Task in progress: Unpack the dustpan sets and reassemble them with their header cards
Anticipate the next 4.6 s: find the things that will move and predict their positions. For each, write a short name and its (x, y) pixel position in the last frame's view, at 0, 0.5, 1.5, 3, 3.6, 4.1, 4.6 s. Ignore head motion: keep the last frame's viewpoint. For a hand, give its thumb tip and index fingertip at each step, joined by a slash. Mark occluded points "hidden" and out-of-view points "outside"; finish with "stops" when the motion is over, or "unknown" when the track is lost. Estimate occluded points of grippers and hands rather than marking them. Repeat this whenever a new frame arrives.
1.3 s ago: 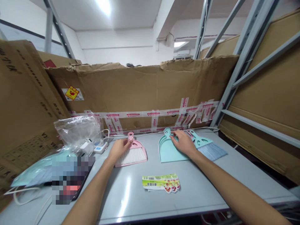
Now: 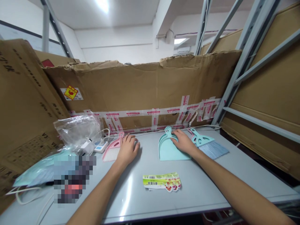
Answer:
teal dustpan: (172, 148) (171, 147) (185, 162) (145, 163) (142, 167) (139, 170) (154, 176)
teal brush with blue bristles: (210, 146) (210, 146) (210, 146) (209, 143) (202, 140) (206, 145) (206, 145)
left hand: (138, 143)/(139, 142) (143, 142)/(143, 138) (141, 157)/(143, 156) (135, 165)/(135, 160) unknown
right hand: (171, 137)/(170, 134) (172, 136)/(171, 135) (175, 132)/(172, 131) (197, 147)/(197, 143) (193, 152)/(191, 142) (194, 150)/(192, 140) (194, 148)/(193, 140)

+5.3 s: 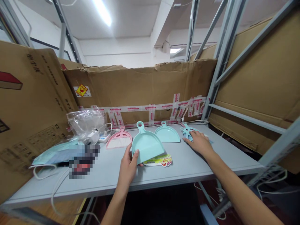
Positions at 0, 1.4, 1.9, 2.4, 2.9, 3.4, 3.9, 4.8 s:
teal dustpan: (147, 146) (152, 151) (146, 149) (150, 152) (146, 154) (147, 152) (145, 156) (144, 157)
teal brush with blue bristles: (193, 134) (152, 148) (146, 148) (150, 151) (146, 153) (147, 152) (146, 156) (144, 157)
left hand: (138, 149)/(134, 142) (137, 153)/(135, 143) (137, 152)/(134, 146) (142, 152)/(141, 145) (138, 150)/(137, 145) (141, 146)/(141, 143) (137, 149)/(137, 145) (136, 152)/(135, 147)
right hand: (186, 137)/(189, 133) (164, 141)/(160, 138) (156, 146)/(154, 138) (157, 145)/(157, 141) (153, 150)/(152, 144) (155, 148)/(155, 143) (152, 150)/(151, 146) (151, 154)/(149, 148)

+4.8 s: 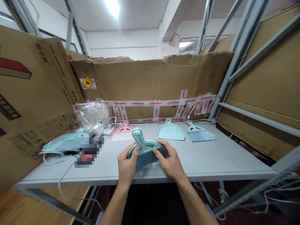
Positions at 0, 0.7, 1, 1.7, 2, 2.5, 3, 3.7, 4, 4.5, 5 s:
teal dustpan: (147, 152) (146, 154) (147, 152) (145, 140) (147, 140) (149, 137) (149, 136) (149, 136) (149, 136) (150, 133) (147, 132)
teal brush with blue bristles: (147, 152) (146, 154) (147, 152) (145, 140) (147, 139) (149, 137) (149, 136) (149, 136) (149, 136) (150, 133) (147, 132)
teal dustpan: (171, 131) (171, 131) (171, 131) (171, 131) (171, 131) (171, 131) (171, 131) (173, 130) (179, 132) stops
left hand: (139, 147)/(138, 142) (138, 148)/(136, 146) (139, 145)/(137, 141) (134, 142)/(135, 139) (135, 144)/(134, 140) (138, 149)/(138, 144) (138, 149)/(138, 144) (141, 152)/(141, 147) (141, 151)/(140, 146) (141, 147)/(142, 145) (139, 147)/(140, 142)
right hand: (155, 150)/(153, 143) (154, 152)/(152, 144) (155, 148)/(154, 141) (158, 152)/(156, 146) (161, 145)/(159, 144) (161, 146)/(159, 141) (160, 146)/(158, 143) (182, 143)/(180, 136) (186, 141)/(187, 137) stops

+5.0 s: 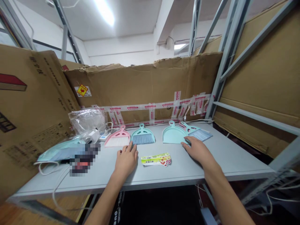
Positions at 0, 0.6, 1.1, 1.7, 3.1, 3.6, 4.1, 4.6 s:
teal dustpan: (142, 136) (132, 136) stops
teal brush with blue bristles: (142, 136) (132, 138) stops
teal dustpan: (174, 134) (175, 135) (160, 138) (143, 141) (147, 145) (147, 145) (147, 145) (145, 145)
teal brush with blue bristles: (197, 133) (197, 133) (197, 133) (197, 133) (198, 139) (202, 134) (206, 129) (151, 144)
left hand: (135, 152)/(137, 147) (138, 158)/(139, 152) (137, 154)/(135, 141) (137, 152)/(137, 144) (141, 155)/(141, 147) (140, 155)/(141, 147) (140, 155)/(140, 146) (140, 156)/(134, 141)
right hand: (183, 142)/(183, 138) (189, 138)/(186, 136) (178, 138)/(176, 136) (194, 144)/(192, 143) (199, 135)/(202, 131) (199, 139)/(199, 136) (219, 130)/(222, 124) (158, 144)/(158, 134)

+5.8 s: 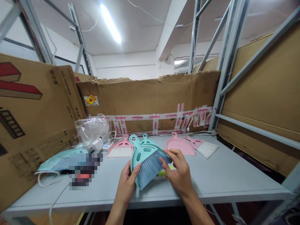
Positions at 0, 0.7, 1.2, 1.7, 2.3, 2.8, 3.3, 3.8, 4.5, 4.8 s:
teal dustpan: (148, 161) (146, 181) (147, 182) (160, 155) (204, 140) (198, 143) (177, 152) (175, 152) (171, 147) (172, 146)
teal brush with blue bristles: (149, 161) (146, 179) (147, 179) (159, 153) (204, 139) (198, 142) (177, 151) (175, 152) (171, 147) (172, 146)
pink dustpan: (180, 146) (180, 146) (180, 146) (180, 146) (181, 146) (166, 137) (137, 139) (130, 150) (135, 151) (141, 155)
left hand: (140, 163)/(141, 157) (137, 163)/(140, 168) (139, 162)/(141, 165) (137, 162)/(136, 152) (170, 145)/(167, 143) (155, 138)/(154, 133) (130, 151)/(127, 144) (127, 161)/(122, 154) (129, 162)/(121, 154) (129, 163)/(123, 154)
right hand: (163, 159)/(161, 149) (154, 168)/(152, 157) (156, 164)/(154, 151) (173, 150)/(169, 147) (214, 142)/(214, 137) (212, 142)/(208, 138) (188, 150)/(188, 145) (182, 155)/(184, 164) (176, 160)/(170, 159) (197, 154)/(197, 155)

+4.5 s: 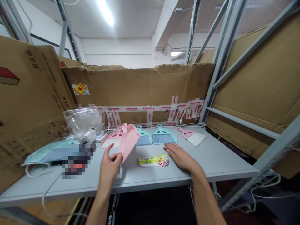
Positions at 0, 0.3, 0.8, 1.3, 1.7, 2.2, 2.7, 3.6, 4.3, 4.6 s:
pink dustpan: (128, 141) (134, 145) (140, 141) (137, 141) (137, 144) (136, 148) (138, 153) (144, 156) stops
pink brush with white bristles: (192, 137) (193, 136) (188, 132) (187, 127) (158, 136) (137, 147) (139, 152) (144, 155) stops
left hand: (123, 152)/(115, 145) (122, 153)/(116, 145) (127, 149)/(123, 144) (131, 152)/(128, 145) (136, 158)/(136, 148) (131, 152)/(131, 144) (134, 155)/(133, 145) (132, 155)/(131, 150) stops
right hand: (167, 149)/(162, 148) (187, 143)/(186, 144) (196, 138)/(192, 133) (192, 134)/(197, 127) (168, 140)/(170, 133) (149, 151)/(147, 143) (146, 151)/(150, 140) (150, 148)/(150, 143) stops

